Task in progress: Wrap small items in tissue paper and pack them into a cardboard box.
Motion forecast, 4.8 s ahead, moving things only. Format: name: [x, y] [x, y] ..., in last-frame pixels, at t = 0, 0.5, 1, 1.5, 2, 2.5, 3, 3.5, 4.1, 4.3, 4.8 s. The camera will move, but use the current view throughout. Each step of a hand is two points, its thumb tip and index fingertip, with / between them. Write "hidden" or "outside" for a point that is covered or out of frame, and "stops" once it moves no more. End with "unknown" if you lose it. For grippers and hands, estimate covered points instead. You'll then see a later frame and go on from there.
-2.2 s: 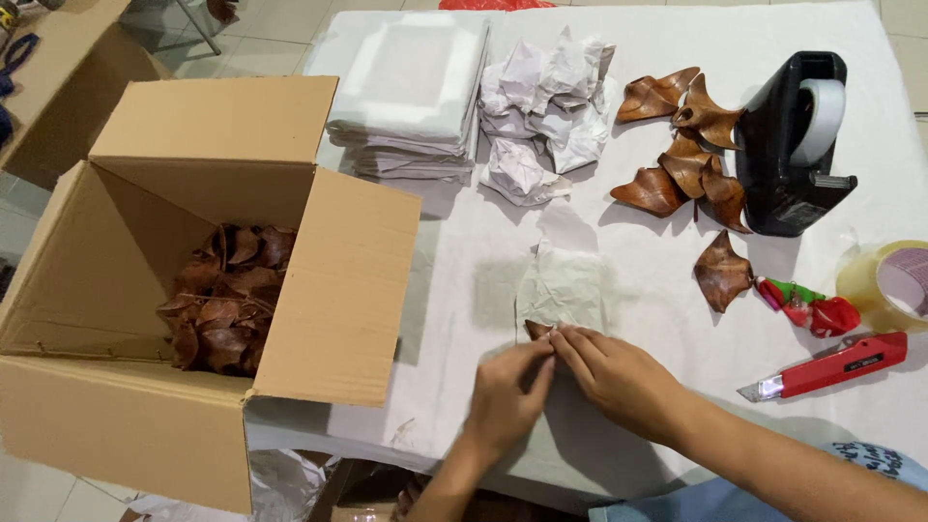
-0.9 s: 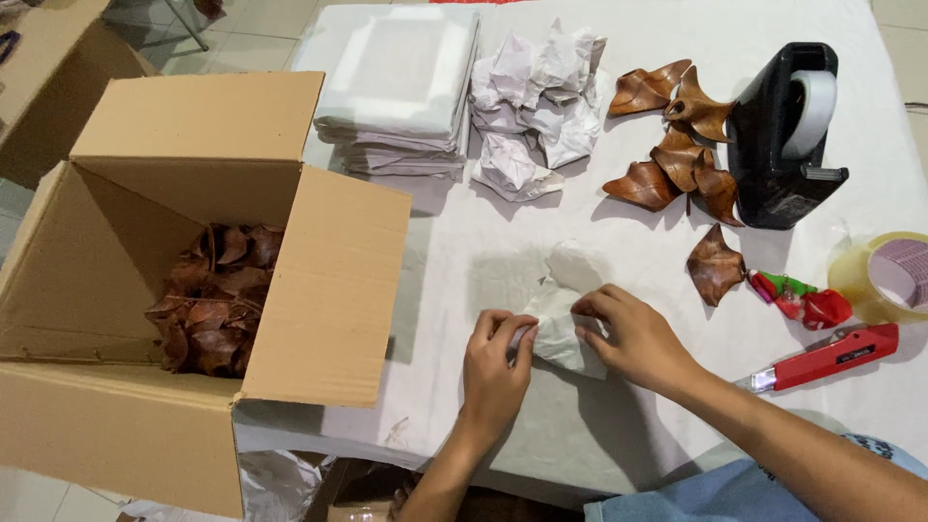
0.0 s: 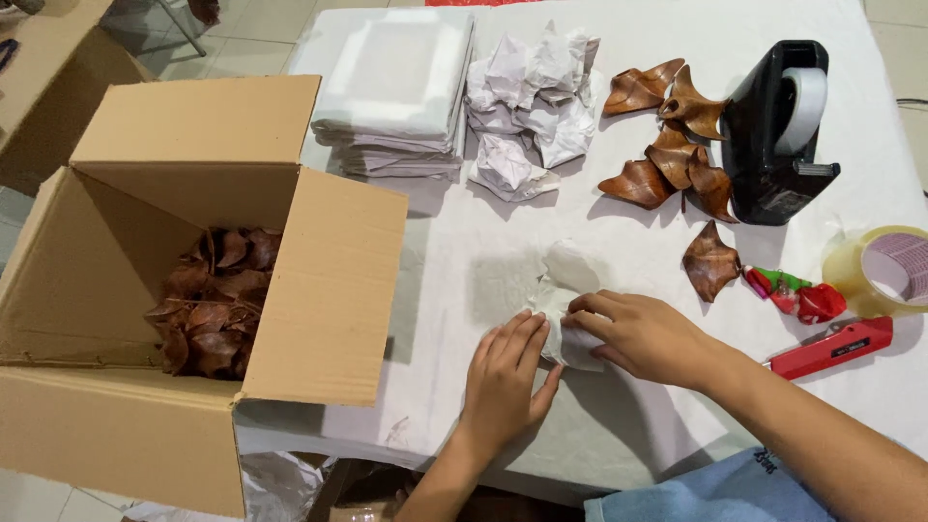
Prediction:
white tissue paper wrapping a wooden figurine: [564, 316] [565, 318] [555, 330] [551, 341] [554, 344] [555, 343] [544, 350] [526, 348] [537, 340] [532, 342] [544, 354]
left hand: [558, 364]/[549, 324] [555, 363]/[552, 325] [551, 358]/[543, 327] [542, 358]/[531, 310] [509, 338]/[547, 321] [504, 335]/[539, 322] [499, 339]/[524, 325] [488, 338]/[526, 323] [512, 340]/[511, 328] [512, 341]/[514, 328] [530, 349]/[524, 346]
right hand: [596, 354]/[569, 323] [599, 353]/[567, 318] [582, 382]/[569, 342] [581, 348]/[573, 320] [578, 346]/[567, 312] [581, 343]/[569, 306] [573, 340]/[540, 318] [550, 371]/[533, 336] [579, 320]/[576, 304] [572, 336]/[575, 338] [557, 351]/[542, 297]

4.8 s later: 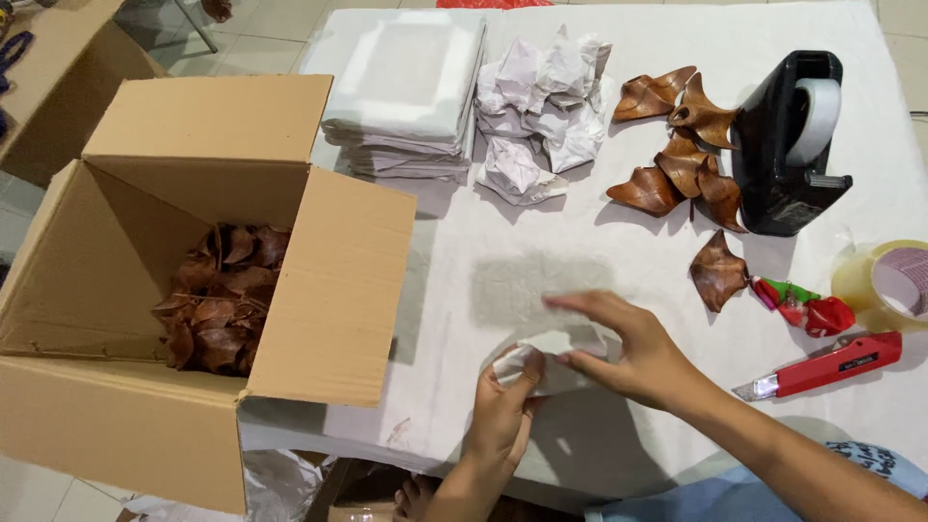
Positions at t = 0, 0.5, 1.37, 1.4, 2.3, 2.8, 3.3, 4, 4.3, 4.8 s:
white tissue paper wrapping a wooden figurine: [551, 358] [561, 366] [562, 368] [562, 368] [541, 372] [539, 365] [538, 369] [521, 360] [526, 355] [532, 356]
left hand: [536, 352]/[530, 349] [548, 357]/[552, 352] [531, 347]/[558, 352] [529, 345]/[560, 349] [498, 337]/[551, 338] [548, 365]/[548, 341] [530, 356]/[534, 345] [497, 345]/[517, 337] [511, 348]/[504, 335] [522, 349]/[521, 342]
right hand: [564, 356]/[551, 300] [577, 345]/[561, 343] [566, 352]/[569, 352] [572, 351]/[568, 351] [557, 352]/[551, 346] [558, 354]/[555, 346] [560, 358]/[550, 355] [555, 383]/[540, 370] [575, 350]/[579, 353] [568, 349]/[577, 345]

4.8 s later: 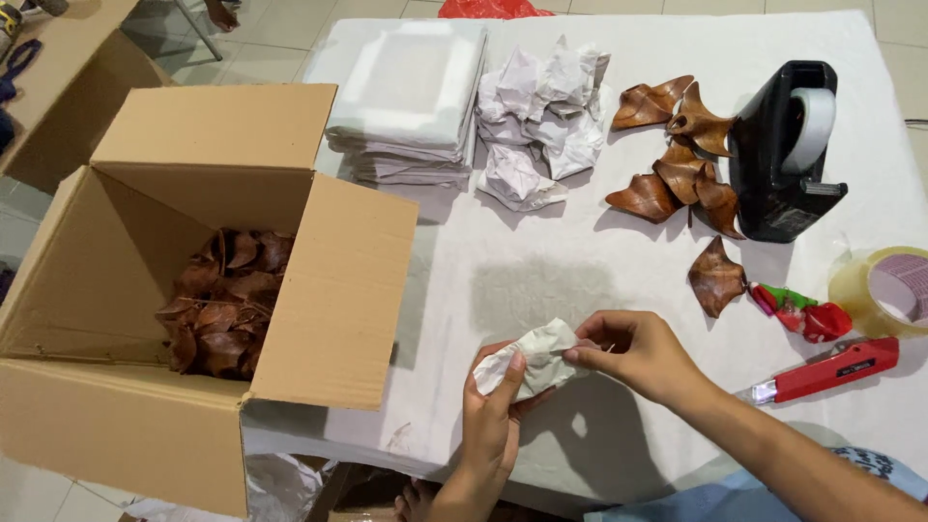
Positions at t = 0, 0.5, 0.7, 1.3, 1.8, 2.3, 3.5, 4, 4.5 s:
white tissue paper wrapping a wooden figurine: [529, 361] [526, 361] [535, 363] [560, 371] [572, 382] [575, 389] [556, 379] [537, 363] [544, 351]
left hand: [520, 354]/[519, 347] [519, 359]/[518, 353] [533, 366]/[528, 360] [543, 367]/[535, 372] [562, 380]/[560, 354] [561, 382]/[564, 359] [521, 358]/[546, 347] [518, 360]/[540, 348] [493, 360]/[513, 351]
right hand: [566, 354]/[575, 350] [570, 349]/[566, 339] [558, 353]/[562, 335] [565, 347]/[570, 324] [552, 362]/[550, 341] [556, 354]/[575, 372] [555, 355]/[559, 304] [555, 375]/[543, 342] [583, 343]/[578, 307]

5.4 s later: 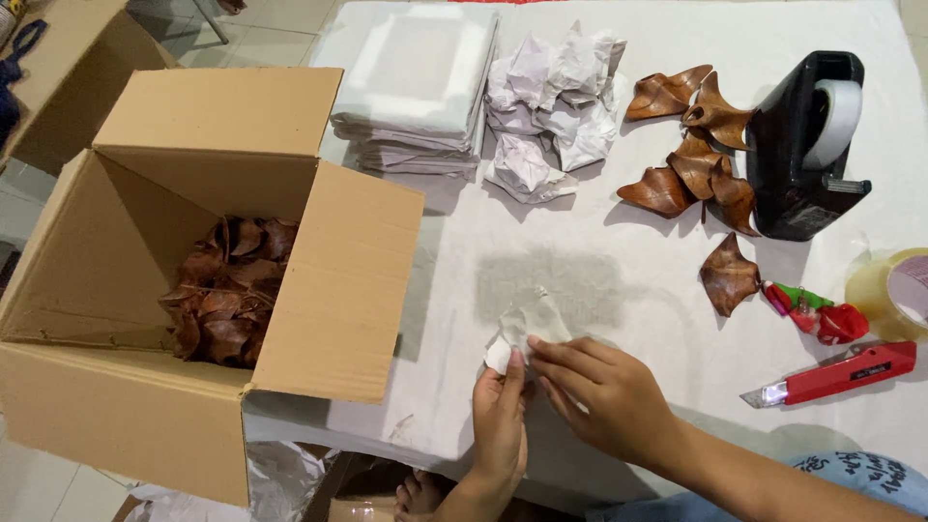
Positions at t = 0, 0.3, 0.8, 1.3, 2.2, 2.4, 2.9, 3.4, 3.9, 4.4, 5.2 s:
white tissue paper wrapping a wooden figurine: [531, 336] [537, 363] [550, 363] [553, 359] [551, 356] [550, 356] [550, 350] [532, 361] [532, 357] [533, 351] [540, 358]
left hand: [514, 355]/[525, 339] [518, 357]/[529, 351] [536, 346]/[537, 316] [537, 345]/[547, 329] [563, 371]/[562, 353] [563, 373]/[561, 351] [564, 372]/[560, 352] [527, 367]/[496, 358] [500, 356]/[504, 350] [562, 383]/[571, 357] [576, 397]/[573, 364]
right hand: [540, 378]/[530, 366] [563, 348]/[577, 300] [572, 342]/[563, 335] [569, 348]/[567, 343] [596, 358]/[569, 344] [583, 355]/[567, 343] [577, 359]/[564, 349] [572, 357]/[564, 350] [568, 361]/[565, 353] [576, 359]/[572, 351] [651, 264]/[634, 251]

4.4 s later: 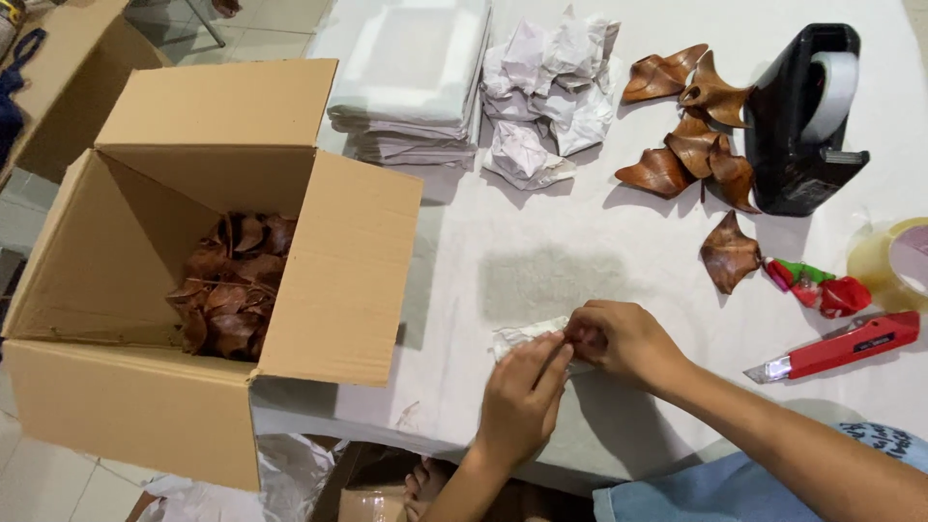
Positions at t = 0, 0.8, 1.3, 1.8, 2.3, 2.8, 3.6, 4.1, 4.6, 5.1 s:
strip of clear tape: hidden hidden hidden [839, 165] [834, 172] [788, 208] [568, 325] [564, 334] hidden hidden
left hand: [561, 372]/[569, 346] [576, 385]/[571, 353] [572, 385]/[571, 352] [569, 384]/[569, 351] [566, 385]/[569, 353] [569, 386]/[570, 353] [567, 386]/[569, 360] [561, 382]/[564, 362] [556, 372]/[550, 347] [564, 378]/[550, 345]
right hand: [576, 348]/[572, 341] [647, 251]/[629, 239] [845, 117]/[852, 116] [841, 161]/[876, 168] [824, 172]/[837, 190] [782, 191]/[783, 195] [565, 343]/[577, 317] [561, 339]/[586, 321] [557, 342]/[582, 338] [556, 340]/[579, 345]

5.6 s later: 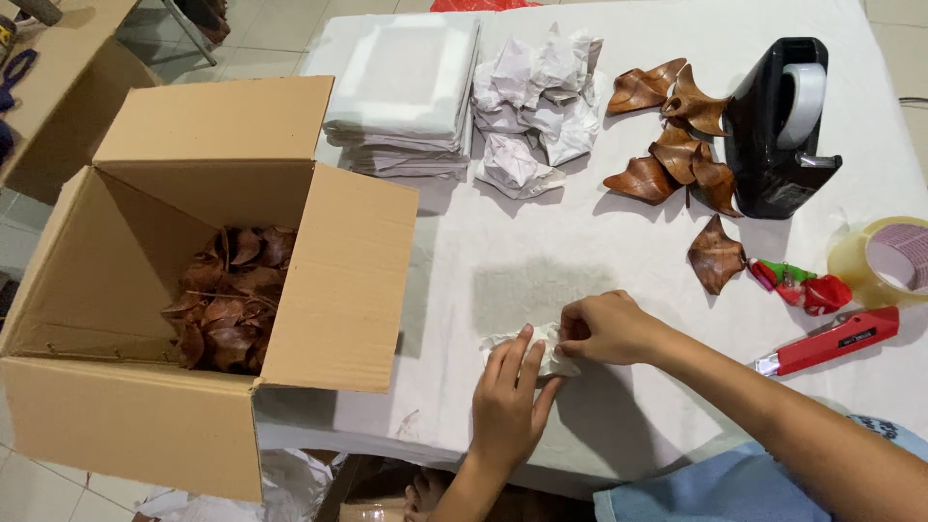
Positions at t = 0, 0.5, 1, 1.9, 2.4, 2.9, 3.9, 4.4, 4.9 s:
white tissue paper wrapping a wooden figurine: [529, 351] [523, 351] [513, 344] [515, 368] [517, 252] [500, 117] hidden hidden hidden
left hand: [557, 376]/[542, 344] [537, 372]/[538, 343] [511, 372]/[513, 348] [518, 375]/[506, 344] [490, 359]/[484, 332] [497, 361]/[507, 343] [427, 451]/[432, 447] outside outside
right hand: [558, 346]/[571, 343] [546, 344]/[553, 344] [525, 346]/[534, 344] [518, 353]/[532, 346] [555, 235]/[558, 246] [548, 179]/[563, 150] [438, 453]/[401, 395] [433, 336]/[450, 327] [418, 479]/[392, 444]

